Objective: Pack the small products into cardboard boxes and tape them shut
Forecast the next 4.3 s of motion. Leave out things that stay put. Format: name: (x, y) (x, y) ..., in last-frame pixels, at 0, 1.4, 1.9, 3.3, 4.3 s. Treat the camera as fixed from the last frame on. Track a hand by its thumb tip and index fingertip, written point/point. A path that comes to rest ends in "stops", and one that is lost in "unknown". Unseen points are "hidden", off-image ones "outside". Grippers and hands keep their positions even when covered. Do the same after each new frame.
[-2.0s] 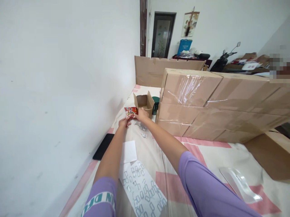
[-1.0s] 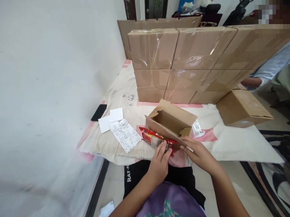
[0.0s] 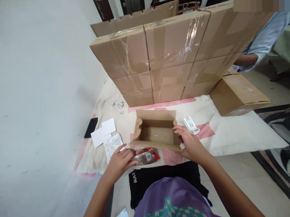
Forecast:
red snack packet: (146, 156) (147, 127) (152, 138) hidden hidden
long narrow cardboard box: (156, 131) (148, 136) (144, 136) (146, 134) (146, 124)
left hand: (136, 160)/(132, 159) (136, 132)/(132, 137) (142, 135)/(141, 139) (140, 140)/(141, 131) (153, 137)/(155, 128)
right hand: (172, 145)/(173, 134) (172, 144)/(175, 136) (169, 143)/(171, 137) (164, 137)/(163, 125) (199, 122)/(195, 129)

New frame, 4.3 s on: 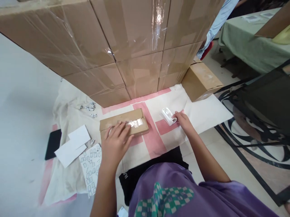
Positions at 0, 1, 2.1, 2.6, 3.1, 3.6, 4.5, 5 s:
left hand: (134, 138)/(134, 128) (174, 124)/(167, 110) (177, 126)/(167, 111) (176, 127)/(168, 111) (176, 126)/(168, 111) (175, 126)/(168, 111) (120, 150)/(125, 147) (118, 130)/(116, 133)
right hand: (176, 111)/(173, 118) (172, 115)/(175, 121) (176, 125)/(180, 128) (178, 126)/(180, 127) (177, 125)/(176, 129) (176, 126)/(175, 129) (149, 130)/(150, 117) (139, 124)/(131, 119)

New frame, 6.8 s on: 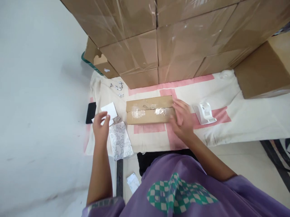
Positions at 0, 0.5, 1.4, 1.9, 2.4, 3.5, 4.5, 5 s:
patterned sticker sheet: (121, 141) (129, 138) (129, 138) (126, 141) stops
small white sticker: hidden hidden (132, 131) (181, 130) (183, 109) (176, 114) stops
left hand: (111, 116)/(109, 114) (132, 140)/(126, 131) (129, 134)/(126, 129) (114, 135)/(112, 132) (130, 116)/(126, 106) (135, 110)/(130, 100) stops
right hand: (172, 119)/(168, 110) (133, 134)/(130, 127) (132, 132)/(132, 134) (180, 131)/(182, 132) (185, 109)/(181, 111) (179, 118)/(177, 118) (181, 114)/(180, 115) (177, 115)/(176, 115)

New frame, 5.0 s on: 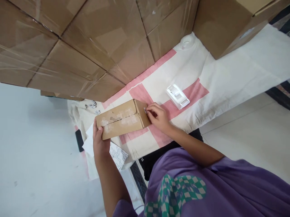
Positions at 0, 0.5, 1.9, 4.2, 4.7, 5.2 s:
long narrow cardboard box: (121, 119) (122, 120) (122, 120) hidden (249, 20) (249, 20)
cardboard box with notched flaps: (66, 96) (66, 96) (66, 96) (66, 96) (66, 96) (58, 82)
left hand: (102, 126)/(98, 117) (102, 126)/(98, 117) (102, 126)/(98, 117) (140, 118)/(142, 117) (79, 118)/(74, 117) (68, 93)/(55, 94)

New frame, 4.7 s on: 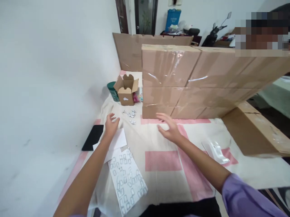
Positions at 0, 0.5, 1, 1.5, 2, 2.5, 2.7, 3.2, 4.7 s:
cardboard box with notched flaps: (127, 90) (127, 87) (126, 88) (118, 112) (182, 169) (242, 194) (219, 195) (191, 184) (191, 168)
green can with lid: (113, 91) (113, 89) (112, 93) (86, 138) (118, 172) (208, 157) (206, 158) (191, 164) (188, 166)
left hand: (119, 118)/(113, 113) (119, 95)/(109, 89) (119, 97)/(111, 93) (94, 143)/(84, 141) (125, 197)/(106, 157) (210, 181)/(175, 147) (182, 173)/(172, 152) (158, 174)/(153, 151) (167, 172)/(159, 148)
right hand: (159, 125)/(156, 116) (122, 96)/(123, 94) (123, 97)/(122, 98) (133, 132)/(129, 133) (212, 171)/(203, 178) (230, 196)/(205, 133) (208, 183)/(194, 133) (196, 186)/(189, 141) (203, 159)/(193, 155)

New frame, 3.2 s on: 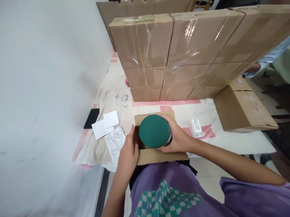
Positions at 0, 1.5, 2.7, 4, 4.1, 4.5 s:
cardboard box with notched flaps: (159, 148) (160, 137) (163, 136) (166, 132) stops
left hand: (136, 142)/(133, 126) (143, 141)/(137, 123) (148, 134)/(149, 133) (149, 130)/(153, 121) (149, 130)/(153, 121) (149, 130)/(150, 117)
right hand: (158, 147)/(156, 115) (169, 130)/(162, 127) (175, 135)/(180, 122) (199, 130)/(202, 132) (199, 130)/(202, 132) (200, 127)/(204, 134)

